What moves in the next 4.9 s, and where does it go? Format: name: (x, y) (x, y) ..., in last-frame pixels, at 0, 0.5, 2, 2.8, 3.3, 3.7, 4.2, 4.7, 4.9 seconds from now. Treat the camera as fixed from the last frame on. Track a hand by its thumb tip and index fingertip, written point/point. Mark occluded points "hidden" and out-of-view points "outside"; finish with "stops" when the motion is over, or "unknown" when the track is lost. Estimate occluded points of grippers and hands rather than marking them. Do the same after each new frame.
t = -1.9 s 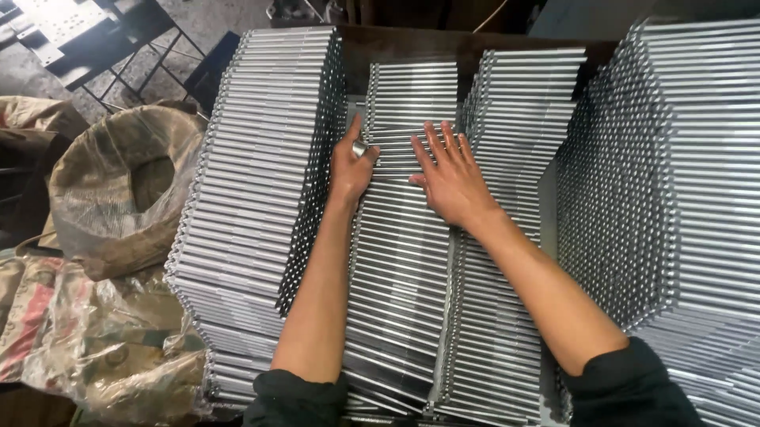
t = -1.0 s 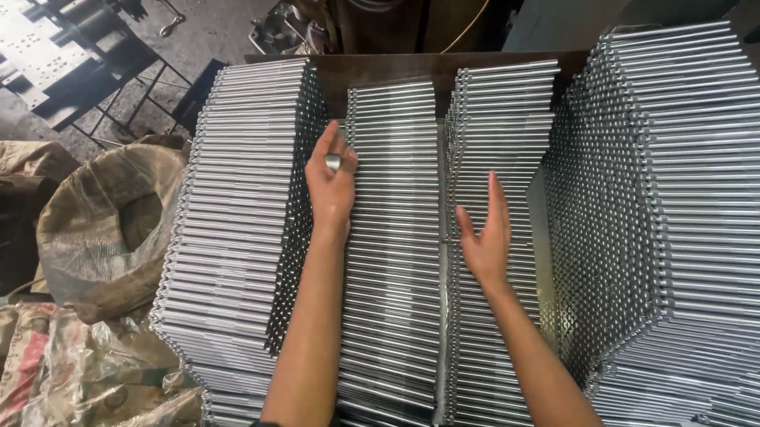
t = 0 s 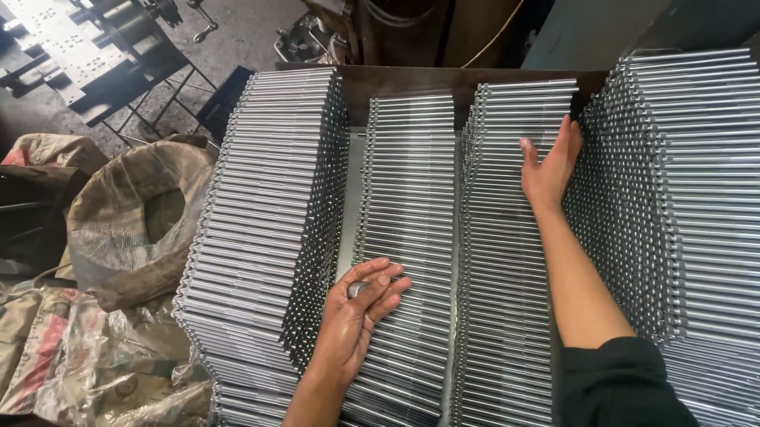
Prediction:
small steel ring gauge: (356, 289) (360, 293) (346, 329) (383, 327) (354, 324) (365, 313) hidden hidden hidden
bunch of steel rods: hidden (510, 147) (560, 109) (546, 302) (518, 313) (436, 351) (406, 304) (422, 312) (428, 318)
left hand: (387, 279)/(387, 262) (391, 282)/(391, 268) (374, 314)/(379, 305) (381, 309)/(390, 307) (340, 288)/(372, 312) (370, 266)/(382, 306) (335, 256)/(363, 289) (350, 250)/(368, 288) (354, 249)/(386, 280)
right hand: (524, 139)/(570, 119) (469, 162)/(503, 120) (539, 84)/(563, 84) (507, 299)/(525, 285) (494, 328)/(494, 323) (412, 379)/(415, 356) (430, 315)/(419, 303) (442, 335)/(432, 292) (459, 342)/(439, 298)

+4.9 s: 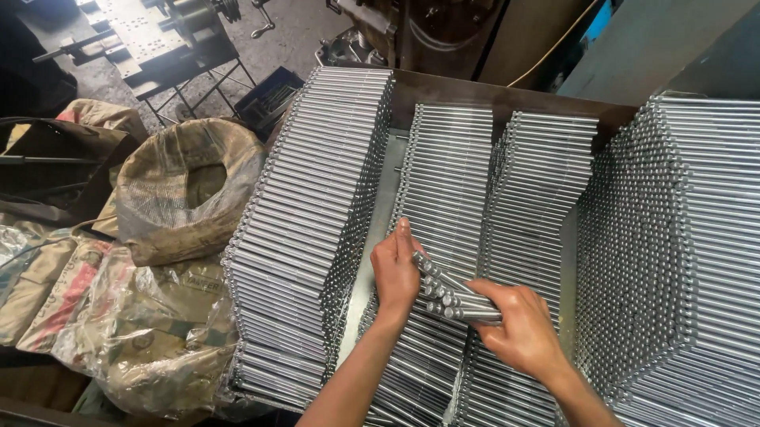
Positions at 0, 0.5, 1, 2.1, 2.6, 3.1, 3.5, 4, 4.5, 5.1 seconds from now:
small steel ring gauge: hidden (390, 243) (387, 280) (377, 282) hidden hidden hidden hidden hidden hidden
bunch of steel rods: (456, 298) (473, 290) (455, 314) (435, 251) (451, 214) (438, 304) (430, 298) (433, 312) (429, 300) (423, 288)
left hand: (403, 221)/(425, 255) (375, 209)/(403, 237) (387, 238)/(400, 274) (356, 256)/(392, 279) (365, 260)/(397, 283) (391, 247)/(403, 283) (366, 240)/(389, 271) (392, 249)/(402, 283) (372, 241)/(398, 257) (370, 244)/(394, 266)
right hand: (483, 322)/(468, 281) (489, 315)/(476, 288) (428, 338)/(434, 335) (464, 258)/(447, 237) (477, 232)/(466, 212) (449, 333)/(452, 319) (454, 325)/(443, 296) (437, 336)/(435, 323) (456, 324)/(430, 288) (452, 310)/(432, 285)

